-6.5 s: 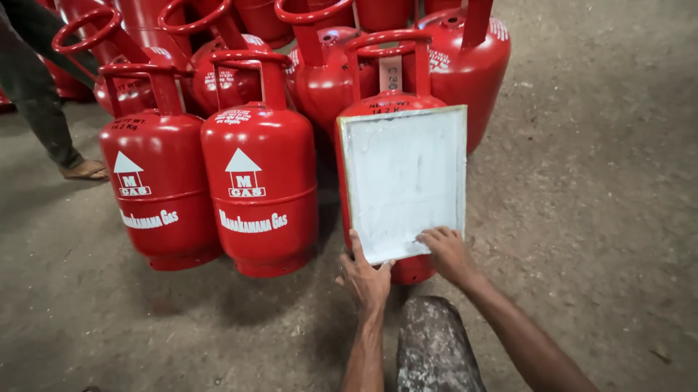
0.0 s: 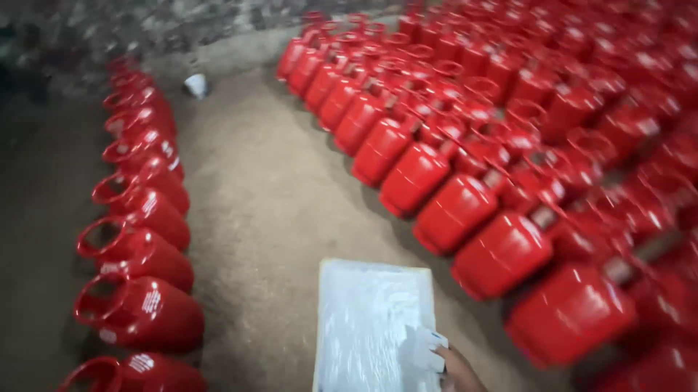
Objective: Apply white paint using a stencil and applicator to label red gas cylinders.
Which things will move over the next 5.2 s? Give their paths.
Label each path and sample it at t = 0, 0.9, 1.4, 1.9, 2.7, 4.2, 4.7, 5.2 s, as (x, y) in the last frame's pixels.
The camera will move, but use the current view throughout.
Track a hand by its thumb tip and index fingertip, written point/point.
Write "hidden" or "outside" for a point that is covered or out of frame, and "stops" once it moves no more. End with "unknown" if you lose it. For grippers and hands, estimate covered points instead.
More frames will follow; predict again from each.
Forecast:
white rectangular stencil screen: (374, 332) (280, 234) (289, 147) (233, 97) (203, 61) (185, 67) (192, 64) (181, 73)
small paint-covered squeegee applicator: (426, 350) (319, 221) (338, 171) (274, 111) (237, 89) (192, 77) (192, 76) (164, 84)
left hand: (333, 370)/(318, 355) (271, 266)/(255, 265) (241, 146)/(232, 158) (198, 100)/(190, 113) (151, 53)/(152, 62) (154, 69)/(162, 68) unknown
right hand: (430, 344)/(421, 343) (322, 218)/(318, 220) (339, 168)/(338, 170) (277, 108)/(276, 112) (238, 84)/(239, 88) (194, 77)/(197, 77) (192, 75)/(197, 75) (165, 83)/(172, 83)

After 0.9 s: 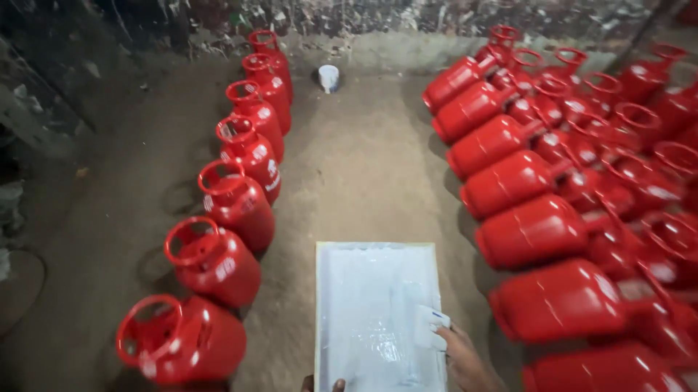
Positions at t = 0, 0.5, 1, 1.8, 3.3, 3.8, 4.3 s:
white rectangular stencil screen: (378, 323) (419, 201) (373, 115) (351, 57) (327, 52) (335, 51) (321, 61)
small paint-covered squeegee applicator: (432, 328) (461, 241) (411, 142) (376, 98) (330, 68) (331, 68) (302, 70)
left hand: (359, 371)/(337, 349) (373, 204)/(355, 207) (338, 117)/(322, 127) (302, 38)/(299, 46) (295, 46)/(302, 46) unknown
right hand: (439, 330)/(431, 322) (465, 240)/(461, 238) (415, 140)/(412, 142) (379, 94)/(378, 97) (333, 69)/(336, 70) (332, 67)/(337, 68) (303, 70)/(310, 72)

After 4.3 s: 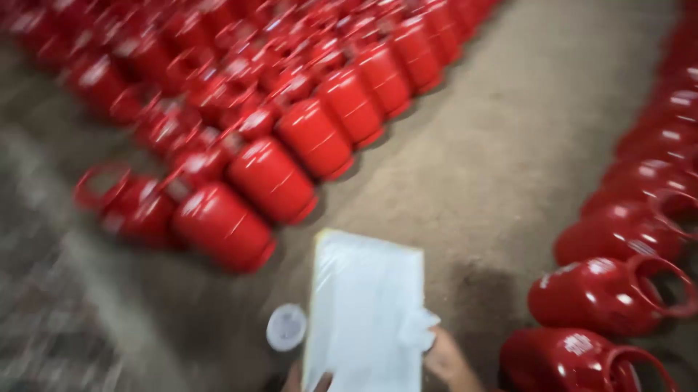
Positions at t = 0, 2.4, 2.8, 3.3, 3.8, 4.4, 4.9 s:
white rectangular stencil screen: (365, 321) (208, 297) (240, 322) (242, 318) (241, 326) (237, 328) (245, 331)
small paint-covered squeegee applicator: (419, 329) (206, 261) (218, 228) (209, 251) (249, 247) (259, 270) (212, 269)
right hand: (420, 325)/(410, 316) (215, 254)/(208, 254) (222, 224)/(212, 223) (213, 253)/(201, 257) (235, 246)/(236, 249) (268, 269)/(259, 270) (214, 268)/(200, 271)

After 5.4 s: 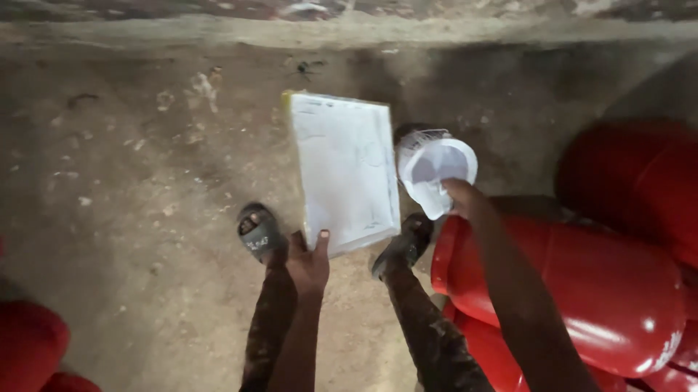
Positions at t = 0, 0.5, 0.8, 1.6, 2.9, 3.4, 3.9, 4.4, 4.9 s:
white rectangular stencil screen: (345, 172) (367, 182) (369, 184) (383, 177) (374, 215) (374, 248) (410, 227) (498, 247) (593, 216)
small paint-covered squeegee applicator: (434, 198) (364, 238) (456, 168) (369, 219) (397, 233) (417, 284) (395, 285) (457, 289) (550, 261)
left hand: (326, 234)/(308, 229) (325, 232)/(323, 232) (331, 231)/(324, 232) (345, 233)/(337, 231) (338, 270)/(328, 262) (320, 285)/(311, 281) (364, 206)/(378, 171) (432, 203)/(464, 177) (504, 191)/(533, 161)
right hand: (437, 182)/(431, 181) (389, 246)/(379, 225) (456, 170)/(459, 154) (387, 231)/(373, 213) (393, 248)/(394, 227) (423, 291)/(432, 280) (396, 292)/(398, 286) (460, 298)/(460, 295) (557, 264)/(563, 261)

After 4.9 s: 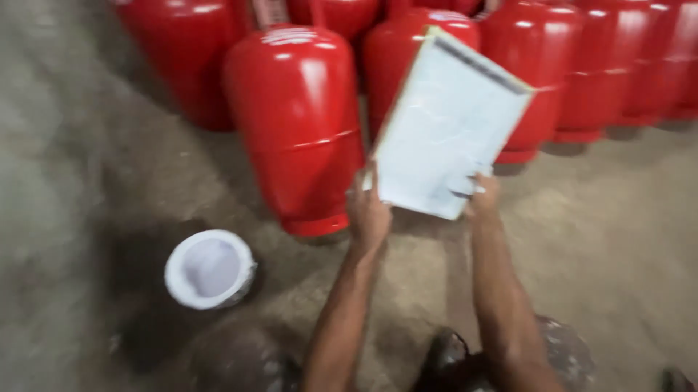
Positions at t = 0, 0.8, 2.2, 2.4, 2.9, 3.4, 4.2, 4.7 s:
white rectangular stencil screen: (449, 125) (430, 105) (405, 127) (392, 123) (376, 116) (361, 109) (342, 96) (327, 97)
small paint-covered squeegee applicator: (470, 180) (468, 141) (360, 115) (355, 143) (363, 144) (367, 144) (370, 79) (363, 152)
left hand: (392, 203)/(374, 160) (387, 195)/(349, 159) (369, 208)/(329, 171) (363, 207)/(321, 172) (354, 199)/(311, 165) (339, 191)/(296, 157) (324, 187)/(278, 156) (311, 186)/(264, 155)
right hand: (478, 175)/(473, 168) (461, 140)/(467, 129) (371, 113)/(364, 110) (367, 147)/(360, 142) (365, 146)/(361, 140) (370, 142)/(362, 136) (372, 94)/(369, 76) (360, 157)/(363, 144)

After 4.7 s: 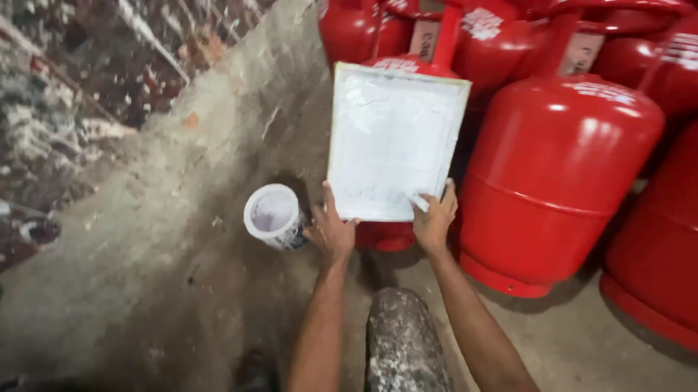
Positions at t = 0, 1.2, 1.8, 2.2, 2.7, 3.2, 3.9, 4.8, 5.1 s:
white rectangular stencil screen: (395, 144) (638, 196) (664, 211) (631, 204) (589, 204) (543, 168) (511, 141) (493, 144) outside
small paint-covered squeegee applicator: (421, 203) (681, 253) (538, 262) (563, 173) (565, 197) (548, 174) (514, 202) (529, 188) outside
left hand: (358, 222)/(322, 184) (551, 277)/(517, 232) (534, 273)/(520, 228) (545, 280)/(514, 231) (528, 275)/(494, 229) (489, 241)/(456, 199) (460, 218)/(430, 180) (453, 219)/(417, 182) (621, 274)/(625, 230)
right hand: (418, 207)/(422, 194) (667, 251)/(681, 240) (540, 272)/(537, 258) (569, 191)/(567, 189) (566, 204)/(564, 197) (549, 180)/(546, 170) (520, 207)/(515, 190) (524, 194)/(532, 183) outside

